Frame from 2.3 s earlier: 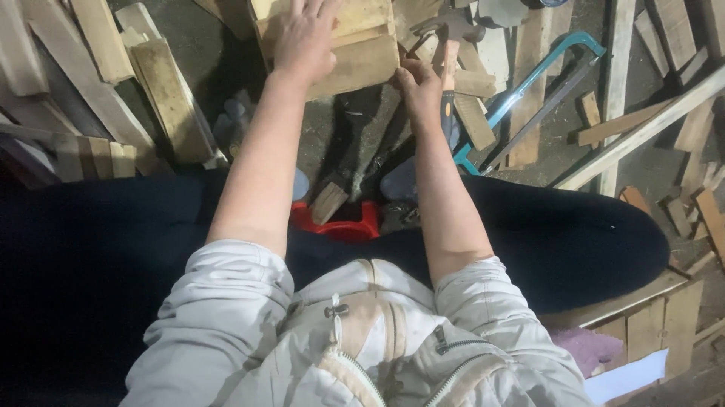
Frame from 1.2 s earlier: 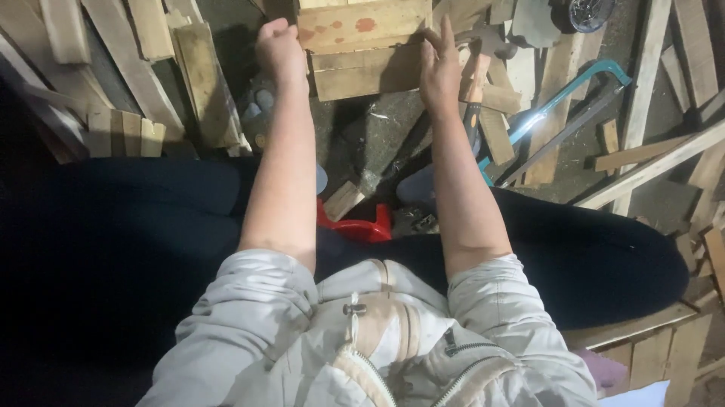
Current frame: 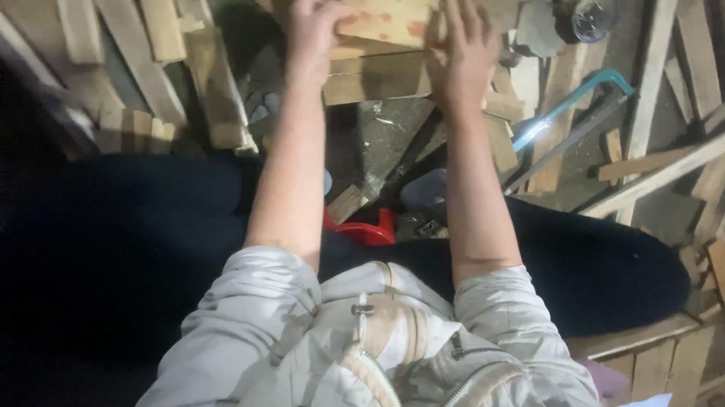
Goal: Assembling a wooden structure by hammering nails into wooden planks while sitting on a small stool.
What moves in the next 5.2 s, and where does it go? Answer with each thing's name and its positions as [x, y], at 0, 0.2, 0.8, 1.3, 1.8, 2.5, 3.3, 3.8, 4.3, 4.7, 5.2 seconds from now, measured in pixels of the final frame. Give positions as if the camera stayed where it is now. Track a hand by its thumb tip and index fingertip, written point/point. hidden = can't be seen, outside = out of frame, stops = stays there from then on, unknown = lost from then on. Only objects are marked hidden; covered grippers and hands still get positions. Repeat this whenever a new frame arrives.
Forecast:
wooden plank with red stains: [383, 23] [386, 26] [483, 17] [516, 39] [508, 40] [464, 24] [461, 23] [471, 30] [469, 30] [467, 27] [462, 28]
olive-tan plank with dark specks: [215, 87] [215, 87] [214, 75] [233, 41] outside outside outside stops
left hand: [354, 9]/[342, 6] [332, 0]/outside [229, 99]/[202, 96] [206, 48]/[210, 46] outside outside [297, 6]/outside [286, 29]/[296, 27] [287, 36]/[306, 25] stops
right hand: [434, 35]/outside [422, 75]/[431, 52] [454, 60]/[474, 58] [478, 82]/[495, 76] [478, 88]/[487, 82] [444, 73]/[460, 69] [434, 66]/[443, 58] [443, 62]/[447, 58] [440, 65]/[445, 62] stops

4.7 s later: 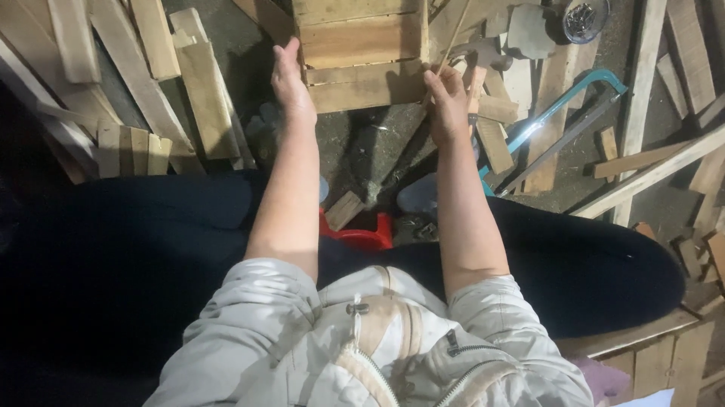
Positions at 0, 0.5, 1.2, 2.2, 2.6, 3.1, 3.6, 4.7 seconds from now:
wooden plank with red stains: [454, 36] [450, 38] [430, 16] [407, 13] [458, 46] [439, 86] [429, 93] [440, 83]
left hand: [275, 51]/[295, 39] [278, 48]/[296, 38] [279, 26]/[283, 11] [279, 30]/[285, 17] outside [550, 401]/[567, 378] unknown
right hand: [428, 74]/[433, 69] [424, 74]/[431, 66] [416, 35]/[425, 28] [391, 23]/[407, 17] [439, 81]/[444, 87] [420, 117]/[431, 126] [408, 124]/[416, 129] [416, 112]/[418, 117]

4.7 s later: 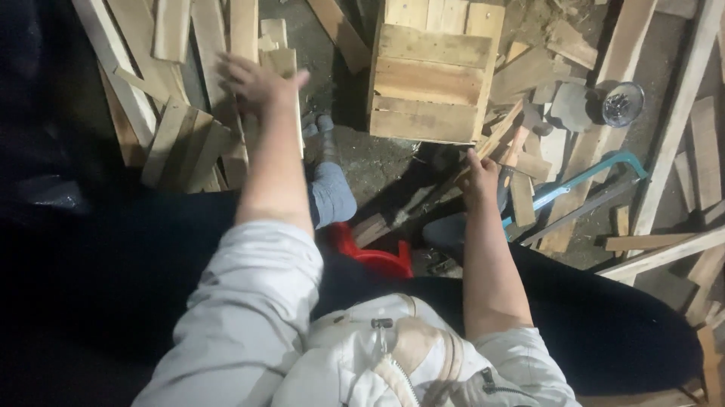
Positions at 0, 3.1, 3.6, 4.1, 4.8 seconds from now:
wooden plank with red stains: [498, 130] [528, 101] [544, 94] stops
tan plank with a pale edge: [283, 96] hidden [472, 4] stops
right hand: [472, 150]/[469, 156] [491, 127]/[496, 127] [503, 124]/[501, 125] stops

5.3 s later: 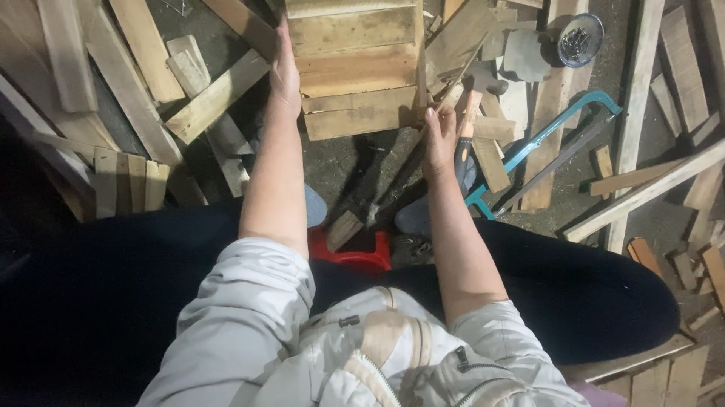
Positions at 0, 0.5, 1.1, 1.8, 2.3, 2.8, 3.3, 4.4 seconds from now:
wooden plank with red stains: [462, 75] [461, 72] [462, 75] hidden hidden hidden [199, 76] [199, 76]
narrow pale yellow slat: [217, 96] [217, 96] [217, 96] [217, 96] [219, 82] [207, 53] [363, 65] [425, 60]
left hand: [276, 33]/[283, 16] [275, 63]/[287, 45] [263, 67]/[279, 51] [316, 60]/[317, 55] [194, 78]/[183, 49] [229, 83]/[190, 51] [384, 79]/[354, 63] [391, 121]/[376, 61]
right hand: [430, 111]/[433, 113] [430, 113]/[431, 110] [433, 119]/[439, 115] [369, 130]/[388, 114] [422, 111]/[428, 105] [451, 111]/[452, 110] [387, 127]/[386, 116] [441, 96]/[440, 100]

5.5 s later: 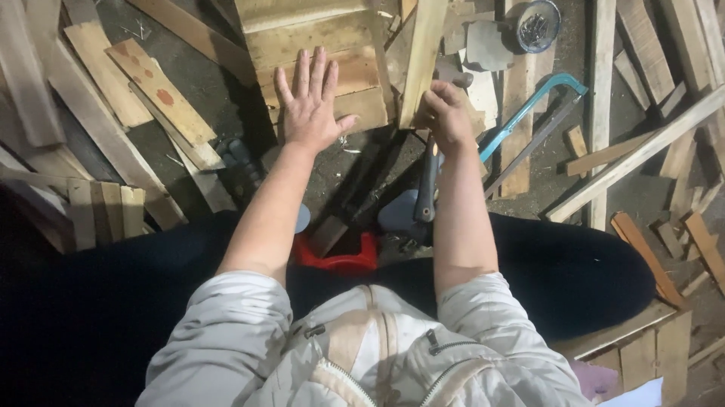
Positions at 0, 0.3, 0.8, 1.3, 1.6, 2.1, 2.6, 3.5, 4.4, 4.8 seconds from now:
narrow pale yellow slat: [423, 59] [369, 160] [337, 165] stops
right hand: [424, 96]/[423, 96] [404, 161]/[390, 159] [377, 109]/[386, 99] [384, 106]/[402, 84] [474, 98]/[500, 93] [550, 55]/[551, 45] [531, 41]/[528, 30] [552, 26]/[553, 24] [398, 97]/[403, 104] [380, 109]/[387, 113]

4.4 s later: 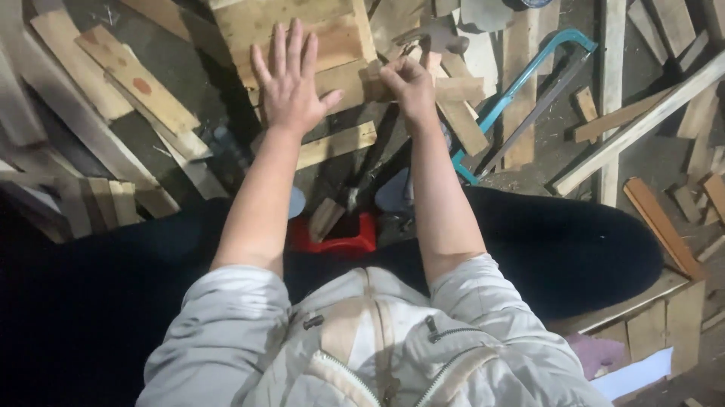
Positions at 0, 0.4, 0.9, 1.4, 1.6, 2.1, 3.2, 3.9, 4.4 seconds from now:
claw hammer: [432, 75] [432, 75] [432, 75] [432, 75] [432, 75] [429, 95] [410, 113] [401, 116] [400, 123]
left hand: [340, 86]/[315, 29] [339, 85]/[310, 27] [350, 74]/[351, 64] [354, 77]/[355, 77] [355, 77]/[353, 78] [352, 73]/[352, 83] [358, 74]/[355, 73] [361, 70]/[361, 70] [352, 113]/[318, 39]
right hand: [383, 67]/[388, 75] [366, 81]/[372, 85] [365, 76]/[366, 80] [361, 75]/[367, 79] [360, 74]/[367, 80] [412, 93]/[442, 72] [403, 124]/[406, 119] [393, 123]/[400, 119] [394, 132]/[404, 134]

